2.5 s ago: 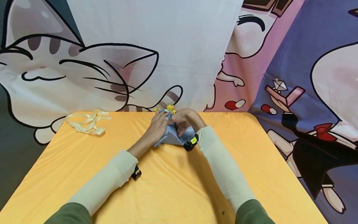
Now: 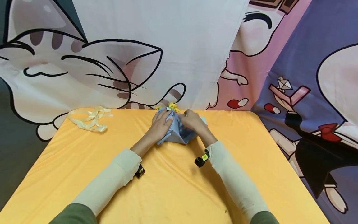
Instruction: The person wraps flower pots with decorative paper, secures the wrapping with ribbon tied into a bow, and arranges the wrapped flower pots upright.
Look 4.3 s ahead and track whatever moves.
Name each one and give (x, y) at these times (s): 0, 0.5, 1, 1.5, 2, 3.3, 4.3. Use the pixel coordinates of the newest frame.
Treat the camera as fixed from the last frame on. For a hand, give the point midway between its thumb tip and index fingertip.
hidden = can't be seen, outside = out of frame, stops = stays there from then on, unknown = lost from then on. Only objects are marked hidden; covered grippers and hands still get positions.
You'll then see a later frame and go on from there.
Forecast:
blue wrapping paper: (177, 129) (179, 129) (177, 126) (173, 125) (170, 123) (167, 124) (168, 125)
yellow flower pot: (172, 108) (171, 107) (170, 106) (164, 107) (160, 109) (166, 103) (168, 104)
left hand: (171, 113) (170, 113) (171, 113) (169, 112) (166, 113) (163, 117) (162, 126)
right hand: (182, 113) (197, 128) (186, 119) (171, 118) (173, 120) (168, 124) (168, 118)

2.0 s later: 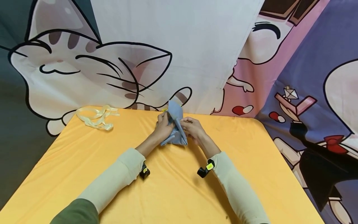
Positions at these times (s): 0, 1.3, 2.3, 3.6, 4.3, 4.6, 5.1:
blue wrapping paper: (176, 126) (172, 126) (173, 127) (174, 133) (175, 143) stops
yellow flower pot: (166, 111) (173, 105) (174, 106) (175, 111) (175, 120) stops
left hand: (172, 115) (168, 119) (168, 128) (168, 128) (169, 139) (170, 140) (144, 137)
right hand: (178, 122) (173, 126) (173, 121) (175, 136) (173, 147) stops

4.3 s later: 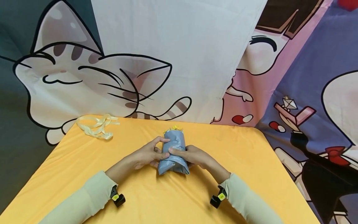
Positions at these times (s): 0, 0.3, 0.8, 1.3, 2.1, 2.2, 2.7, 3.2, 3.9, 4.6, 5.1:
cream ribbon: (99, 127) (99, 127) (99, 127) (90, 127) (92, 127) (97, 125) (119, 127) (130, 128) (142, 123) (125, 127) (133, 125)
left hand: (169, 148) (170, 148) (144, 145) (111, 123) (116, 126) (121, 125) (166, 114) (170, 117) (136, 100) (92, 107) (130, 125)

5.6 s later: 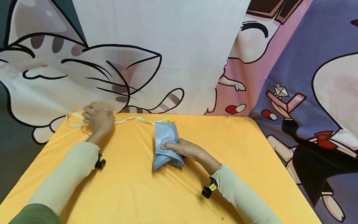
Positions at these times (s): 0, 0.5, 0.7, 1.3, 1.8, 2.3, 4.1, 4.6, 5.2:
cream ribbon: (118, 124) (109, 128) (110, 127) (103, 128) (117, 124) (121, 124) (140, 123) (181, 126) (176, 126)
right hand: (165, 150) (165, 149) (164, 150) (165, 151) (165, 150) (162, 147) (216, 128) (248, 129) (180, 146)

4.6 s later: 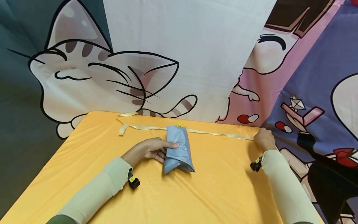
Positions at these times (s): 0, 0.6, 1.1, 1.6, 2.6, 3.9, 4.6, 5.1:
blue wrapping paper: (178, 149) (178, 149) (178, 148) (179, 136) (179, 129) (180, 132) (179, 134) (177, 135)
yellow flower pot: (181, 125) (180, 125) (180, 124) (182, 112) (183, 108) (184, 113) (181, 113) (179, 113)
left hand: (175, 150) (175, 149) (175, 150) (177, 137) (177, 129) (177, 132) (173, 133) (167, 132)
right hand: (260, 139) (191, 151) (184, 155) (183, 139) (184, 130) (185, 132) (182, 138) (179, 140)

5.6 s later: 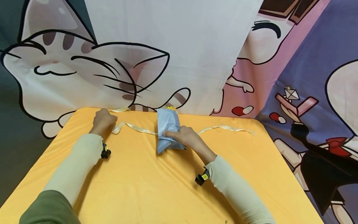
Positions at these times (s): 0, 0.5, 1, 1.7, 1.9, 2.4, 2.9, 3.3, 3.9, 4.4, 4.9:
blue wrapping paper: (169, 131) (167, 131) (169, 138) (167, 131) stops
cream ribbon: (149, 131) (144, 131) (182, 124) (176, 126) (176, 126) (176, 126) (178, 131) (181, 120) (188, 128) (190, 129) hidden
left hand: (111, 120) (146, 89) (203, 105) (161, 138) (162, 135) stops
right hand: (170, 137) (169, 138) (167, 139) (169, 137) (168, 136) (169, 133) (181, 132) (196, 123) (230, 133) (245, 135) unknown

